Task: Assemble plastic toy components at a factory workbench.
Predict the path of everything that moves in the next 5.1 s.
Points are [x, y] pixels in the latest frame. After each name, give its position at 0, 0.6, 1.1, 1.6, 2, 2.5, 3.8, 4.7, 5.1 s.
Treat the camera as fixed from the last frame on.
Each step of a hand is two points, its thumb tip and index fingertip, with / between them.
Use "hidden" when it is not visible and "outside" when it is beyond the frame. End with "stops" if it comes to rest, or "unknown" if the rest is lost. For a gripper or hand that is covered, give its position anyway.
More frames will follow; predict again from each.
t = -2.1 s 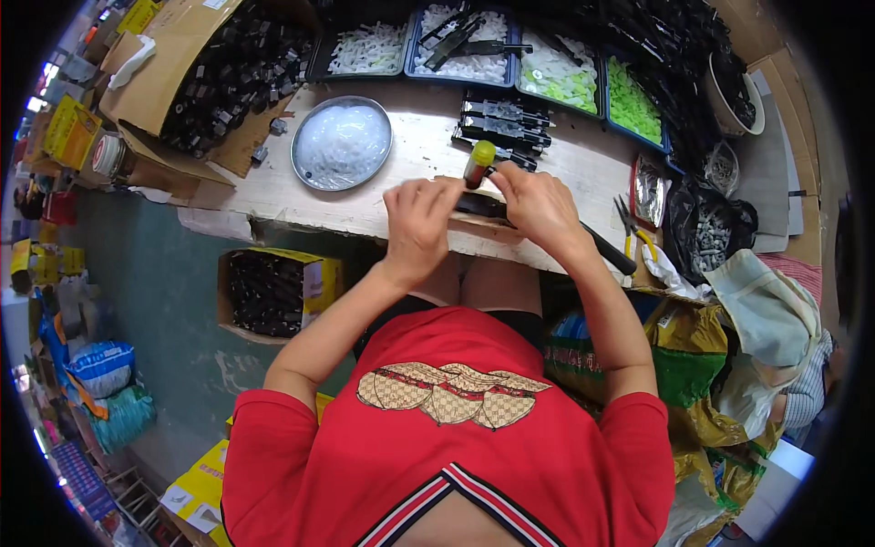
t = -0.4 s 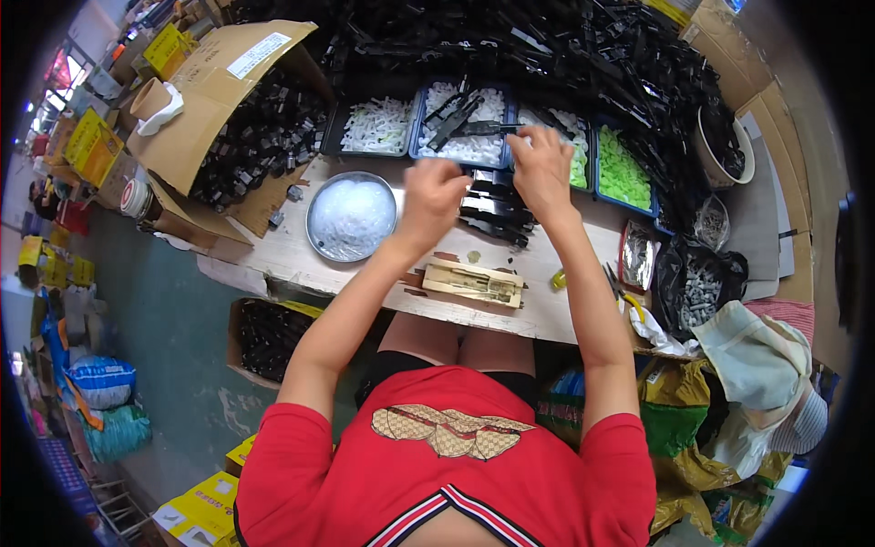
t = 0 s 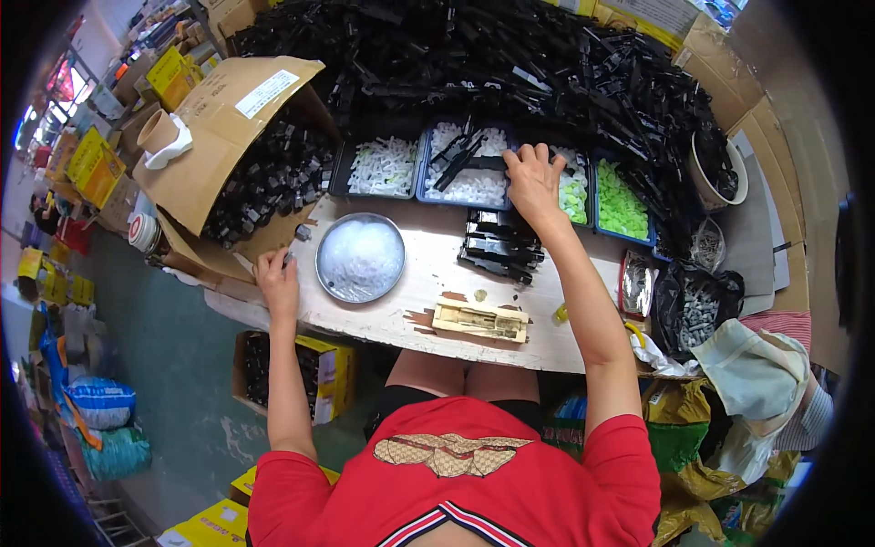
right hand: [518, 175]/[509, 160] [522, 171]/[511, 161] [522, 93]/[511, 87] [512, 27]/[515, 4] [510, 47]/[510, 22] [522, 65]/[512, 41] [456, 70]/[458, 53] [387, 76]/[383, 59] [387, 84]/[391, 78]

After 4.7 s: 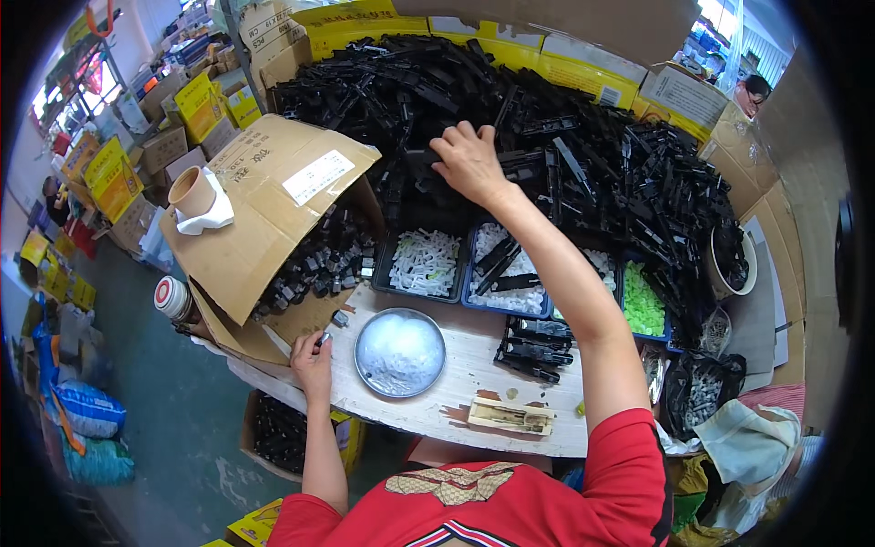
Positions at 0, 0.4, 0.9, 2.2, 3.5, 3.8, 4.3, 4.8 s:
bunch of long black plastic parts: hidden hidden hidden hidden hidden [511, 112] [499, 115] [476, 150]
left hand: [327, 343]/[321, 334] [327, 342]/[322, 335] [322, 341]/[321, 333] [433, 168]/[430, 161] [428, 185]/[431, 166] [430, 186]/[431, 171] [437, 186]/[436, 153] [434, 190]/[442, 147]
right hand: [438, 166]/[436, 147] [436, 173]/[440, 166] [470, 146]/[471, 134] [481, 162]/[471, 155] [495, 109]/[491, 81] [513, 93]/[505, 84] [523, 123]/[520, 121] [494, 162]/[506, 152]

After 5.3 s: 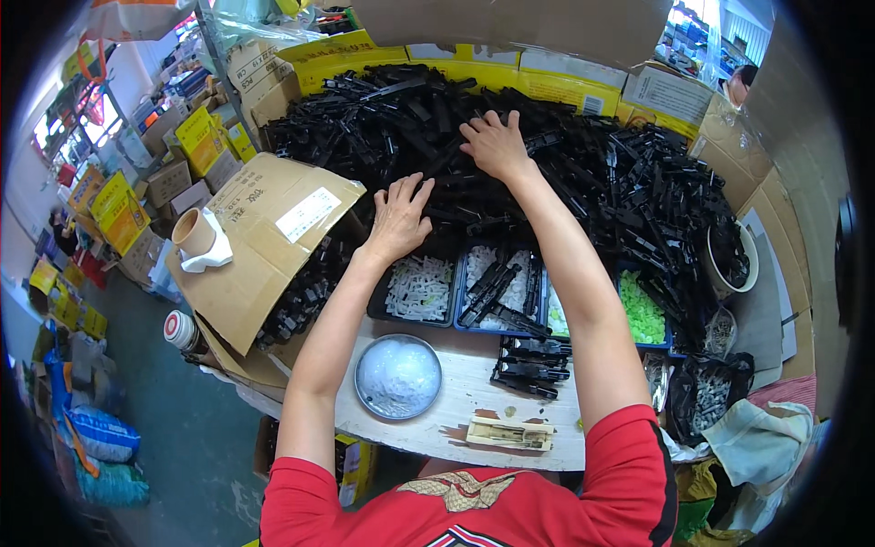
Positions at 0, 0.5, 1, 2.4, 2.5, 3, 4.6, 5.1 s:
left hand: [423, 219]/[429, 181] [422, 216]/[428, 180] [416, 219]/[430, 181] [335, 400]/[325, 391] stops
right hand: [467, 141]/[464, 122] [498, 175]/[501, 161] [518, 162]/[515, 148] [527, 130]/[530, 95] [530, 133]/[534, 98] [537, 124]/[535, 98] [528, 190]/[511, 173] [503, 130]/[513, 98]

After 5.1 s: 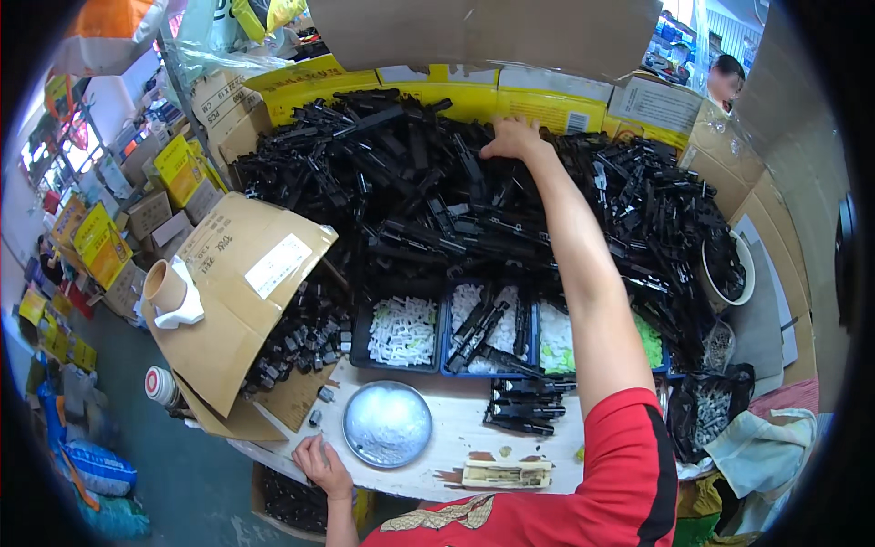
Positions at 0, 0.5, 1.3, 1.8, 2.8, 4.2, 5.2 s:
right hand: [486, 154]/[495, 118] [484, 151]/[491, 128] [444, 156]/[434, 121] [390, 195]/[375, 173] [359, 203]/[386, 162] [408, 205]/[409, 189] [541, 174]/[549, 168]

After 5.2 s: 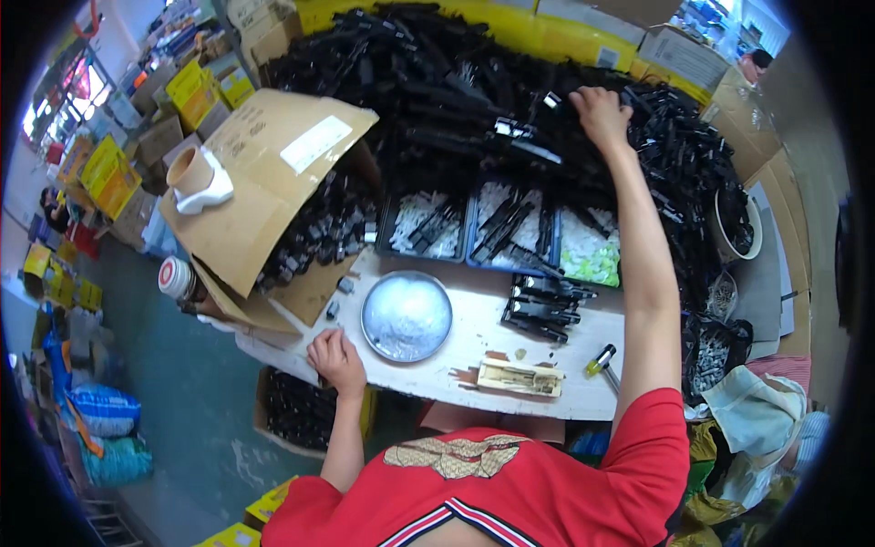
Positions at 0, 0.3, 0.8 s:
left hand: [344, 340]/[342, 332] [346, 336]/[344, 327] [325, 310]/[320, 299]
right hand: [571, 96]/[578, 93] [561, 158]/[564, 151] [601, 391]/[605, 390]

